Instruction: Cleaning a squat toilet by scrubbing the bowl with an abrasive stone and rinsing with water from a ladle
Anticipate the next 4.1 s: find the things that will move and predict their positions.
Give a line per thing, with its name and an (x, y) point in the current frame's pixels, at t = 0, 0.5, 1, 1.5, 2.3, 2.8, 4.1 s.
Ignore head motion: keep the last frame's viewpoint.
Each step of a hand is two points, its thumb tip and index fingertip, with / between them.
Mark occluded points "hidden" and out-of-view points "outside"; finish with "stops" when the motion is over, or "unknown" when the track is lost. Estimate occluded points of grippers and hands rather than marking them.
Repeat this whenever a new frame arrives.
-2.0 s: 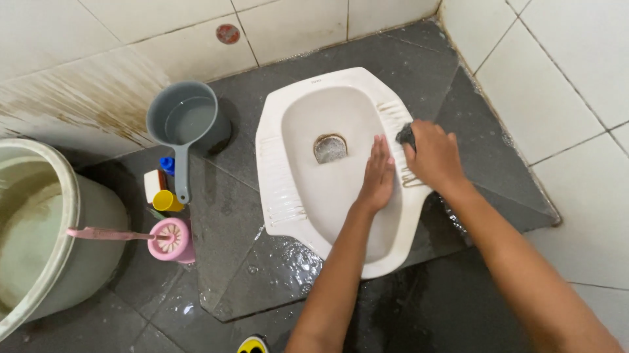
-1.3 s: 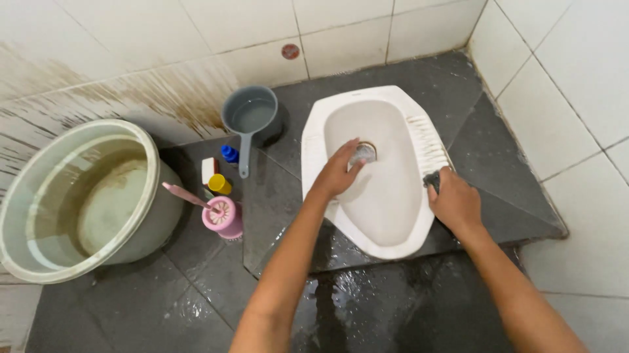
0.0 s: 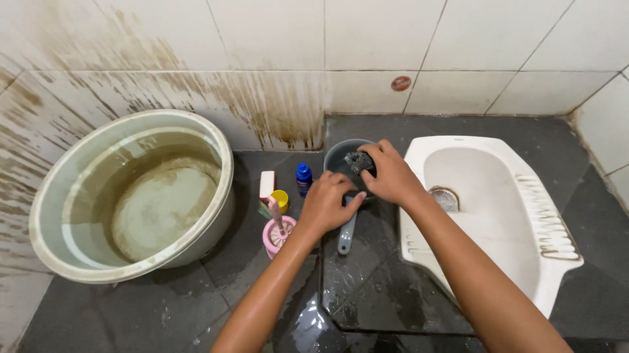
dark gray abrasive stone: (360, 162) (371, 163) (383, 164) (395, 166) (596, 259) (552, 224) hidden
left hand: (361, 198)/(356, 191) (340, 176)/(349, 171) (344, 177)/(345, 173) (399, 189)/(395, 154) (560, 296)/(531, 243) (593, 304)/(529, 231) (588, 305)/(531, 230)
right hand: (363, 174)/(360, 150) (348, 194)/(350, 167) (359, 177)/(357, 171) (411, 182)/(413, 154) (603, 260)/(601, 244) (542, 213)/(546, 222) (536, 234)/(545, 246)

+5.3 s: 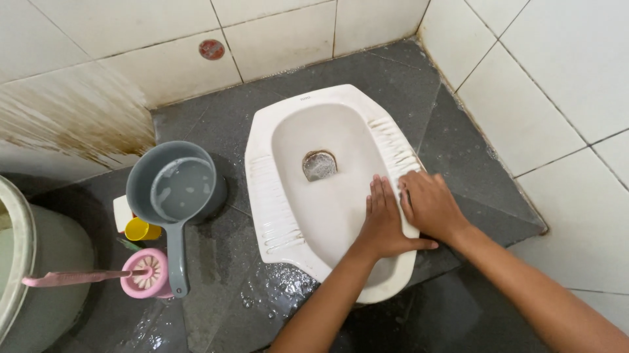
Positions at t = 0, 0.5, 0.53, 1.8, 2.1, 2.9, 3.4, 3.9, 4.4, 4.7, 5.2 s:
dark gray abrasive stone: hidden hidden hidden hidden hidden hidden (422, 187) (417, 192) (414, 200) (413, 207) (409, 205)
right hand: (400, 192)/(403, 191) (403, 176)/(404, 170) (403, 174)/(404, 168) (405, 164)/(404, 159) (407, 199)/(408, 197) (402, 194)/(405, 193) (421, 198)/(429, 179) (403, 198)/(416, 189) (404, 202)/(409, 193) (404, 209)/(409, 202) (398, 206)/(407, 203)

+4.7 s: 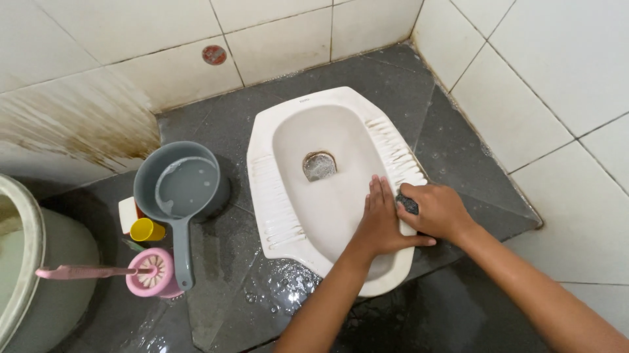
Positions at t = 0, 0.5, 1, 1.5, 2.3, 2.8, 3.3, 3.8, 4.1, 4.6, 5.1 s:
dark gray abrasive stone: (408, 204) (405, 203) (411, 185) (405, 172) (406, 167) (428, 177) (427, 174) (434, 181) (424, 169) (412, 160) (403, 153)
left hand: (438, 249)/(383, 180) (437, 247)/(385, 180) (431, 253)/(385, 182) (430, 249)/(385, 181) (436, 217)/(381, 168) (401, 190)/(380, 167) (399, 188)/(381, 167) (406, 188)/(394, 159) (404, 186)/(393, 156) (405, 186)/(392, 155) (398, 182)/(381, 153)
right hand: (399, 207)/(405, 200) (394, 203)/(402, 200) (401, 182)/(407, 182) (400, 171)/(404, 172) (397, 167)/(402, 166) (417, 175)/(424, 175) (417, 172)/(423, 173) (421, 177)/(426, 176) (414, 170)/(419, 168) (406, 163)/(412, 160) (400, 153)/(404, 154)

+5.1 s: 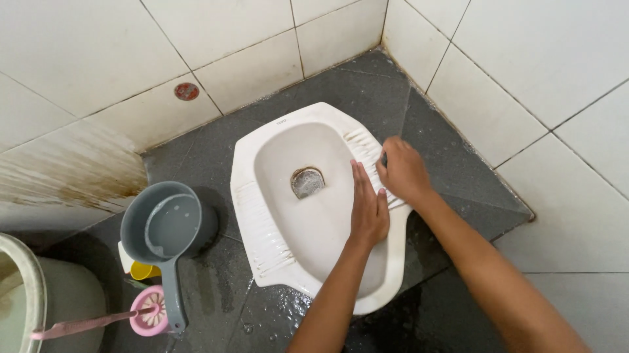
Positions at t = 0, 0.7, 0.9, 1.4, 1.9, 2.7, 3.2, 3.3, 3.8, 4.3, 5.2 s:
dark gray abrasive stone: (384, 160) (394, 208) (381, 176) (381, 178) (380, 185) (401, 198) (397, 230) (394, 203) (396, 182) (391, 179) (392, 187)
left hand: (380, 191)/(361, 164) (370, 204)/(359, 178) (372, 196)/(360, 177) (373, 198)/(361, 177) (372, 198)/(360, 176) (375, 193)/(363, 171) (380, 233)/(377, 208) (385, 243)/(380, 213) (409, 275)/(378, 216) (416, 262)/(373, 203) (413, 252)/(371, 198)
right hand: (381, 160)/(385, 160) (385, 209)/(391, 206) (377, 178)/(382, 175) (376, 180)/(382, 176) (375, 186)/(380, 183) (392, 197)/(397, 195) (384, 227)/(391, 228) (388, 204)/(391, 203) (390, 182)/(395, 180) (385, 178)/(390, 177) (385, 189)/(390, 186)

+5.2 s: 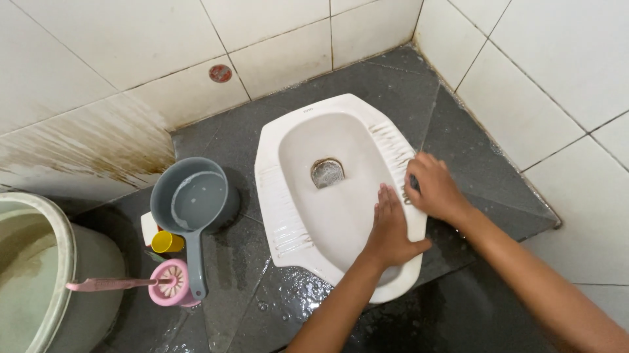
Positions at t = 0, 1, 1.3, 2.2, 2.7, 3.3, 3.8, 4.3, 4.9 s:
dark gray abrasive stone: (414, 182) (416, 198) (413, 183) (430, 188) (433, 190) (428, 190) (414, 167) (419, 169) (396, 153)
left hand: (432, 247)/(391, 190) (433, 243)/(391, 188) (432, 246)/(392, 191) (431, 245)/(391, 190) (432, 235)/(390, 178) (435, 218)/(380, 161) (435, 217)/(382, 162) (409, 186)/(383, 161) (396, 180)/(383, 158)
right hand: (405, 184)/(411, 181) (405, 194)/(412, 192) (407, 183)/(411, 181) (422, 189)/(427, 188) (423, 189)/(430, 187) (418, 192)/(424, 187) (408, 169)/(412, 165) (414, 173)/(418, 168) (389, 157)/(394, 152)

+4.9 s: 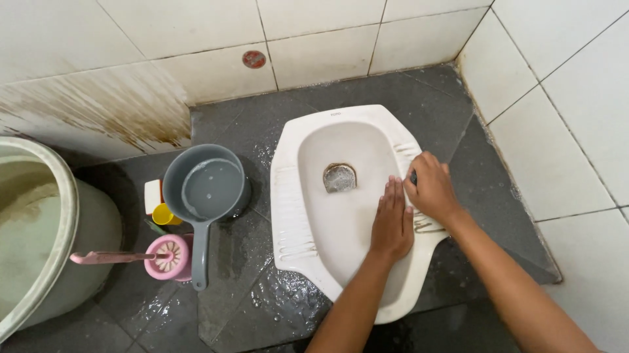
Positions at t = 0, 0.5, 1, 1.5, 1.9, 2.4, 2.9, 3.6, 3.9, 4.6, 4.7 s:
dark gray abrasive stone: (414, 177) (410, 161) (417, 169) (426, 199) (427, 176) (441, 194) (428, 205) (433, 205) (425, 219) (247, 233) (245, 235)
left hand: (410, 208)/(401, 182) (412, 209)/(402, 182) (413, 210)/(399, 181) (409, 206)/(399, 181) (409, 206)/(399, 181) (407, 207)/(397, 184) (407, 209)/(398, 186) (409, 209)/(400, 185) (405, 220)/(400, 197) (200, 255)/(188, 220) (188, 254)/(170, 220)
right hand: (406, 180)/(413, 177) (405, 165)/(410, 160) (410, 170)/(416, 167) (419, 200)/(425, 199) (422, 178)/(427, 176) (435, 195)/(442, 192) (422, 205)/(430, 205) (426, 203)/(435, 201) (416, 216)/(424, 217) (236, 236)/(239, 226) (235, 237)/(237, 229)

